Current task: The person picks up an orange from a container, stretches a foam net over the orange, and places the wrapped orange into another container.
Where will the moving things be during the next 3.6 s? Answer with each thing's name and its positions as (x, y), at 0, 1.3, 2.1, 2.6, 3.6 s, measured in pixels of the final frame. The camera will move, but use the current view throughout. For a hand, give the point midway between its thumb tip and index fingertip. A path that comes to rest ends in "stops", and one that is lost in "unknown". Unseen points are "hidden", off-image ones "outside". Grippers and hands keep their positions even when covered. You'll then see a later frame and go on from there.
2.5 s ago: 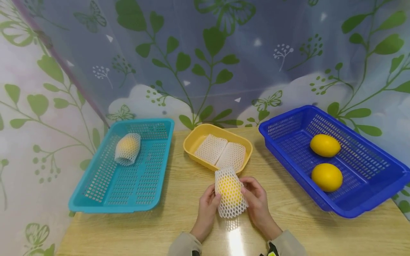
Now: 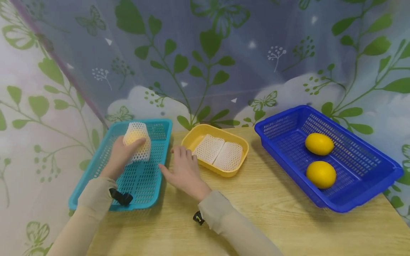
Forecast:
orange wrapped in white foam net: (136, 142) (152, 147) stops
left hand: (144, 138) (153, 141) (149, 134) (156, 119) (204, 112)
right hand: (168, 157) (164, 165) (165, 165) (170, 157) (236, 130)

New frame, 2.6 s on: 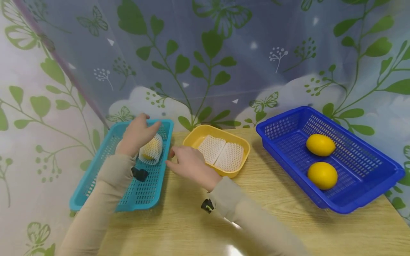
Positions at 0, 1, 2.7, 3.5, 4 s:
orange: (320, 145) (320, 145) (318, 147) (316, 148) (315, 139)
left hand: (158, 120) (206, 112) (276, 150) (276, 149) (273, 147)
right hand: (172, 158) (237, 131) (306, 140) (303, 143) (302, 134)

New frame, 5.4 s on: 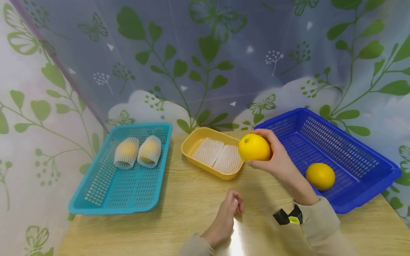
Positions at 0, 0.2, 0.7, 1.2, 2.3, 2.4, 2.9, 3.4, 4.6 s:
orange: (254, 148) (244, 162) (233, 188) (232, 197) (231, 202) (230, 202) (230, 202) (230, 202) hidden
right hand: (248, 146) (240, 160) (232, 184) (231, 192) (228, 196) (229, 195) (231, 178) (228, 157) (226, 162)

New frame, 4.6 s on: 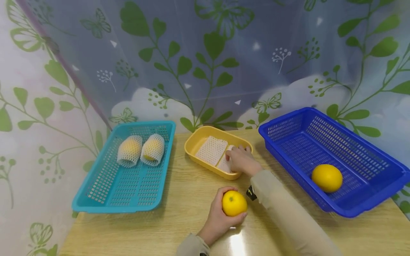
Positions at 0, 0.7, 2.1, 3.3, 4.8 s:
white foam net sleeve: (226, 161) (226, 161) (228, 159) (216, 190) (224, 191)
right hand: (229, 162) (231, 156) (230, 156) (226, 176) (234, 172)

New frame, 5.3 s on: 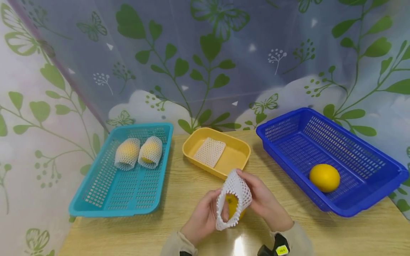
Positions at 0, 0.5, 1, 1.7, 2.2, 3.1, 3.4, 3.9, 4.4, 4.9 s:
orange: (233, 207) (233, 207) (233, 207) (233, 207) (230, 206) (231, 204) (231, 204) (225, 204) stops
white foam net sleeve: (233, 199) (230, 198) (234, 200) (234, 206) (234, 208) (235, 206) (234, 205) (227, 203) stops
left hand: (223, 190) (215, 179) (218, 183) (219, 189) (218, 193) (234, 198) (236, 199) (229, 198) stops
right hand: (234, 171) (229, 177) (235, 178) (237, 184) (238, 189) (237, 188) (237, 188) (232, 186) stops

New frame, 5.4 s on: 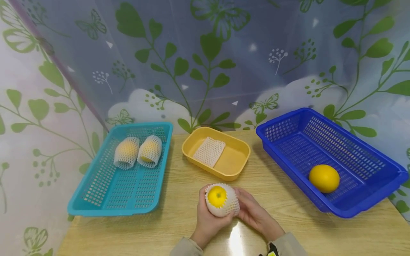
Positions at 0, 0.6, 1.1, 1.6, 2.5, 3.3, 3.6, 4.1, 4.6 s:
orange: (220, 199) (220, 200) (221, 200) (223, 199) (225, 198) (228, 195) (229, 193) (228, 192) (226, 194)
white foam net sleeve: (222, 200) (223, 201) (223, 201) (224, 201) (226, 200) (228, 196) (229, 194) (228, 192) (226, 195)
left hand: (224, 195) (220, 193) (218, 190) (219, 189) (216, 186) (214, 186) (215, 185) (218, 187) (219, 187)
right hand: (231, 187) (231, 187) (235, 187) (234, 189) (235, 188) (238, 186) (239, 184) (239, 184) (234, 186)

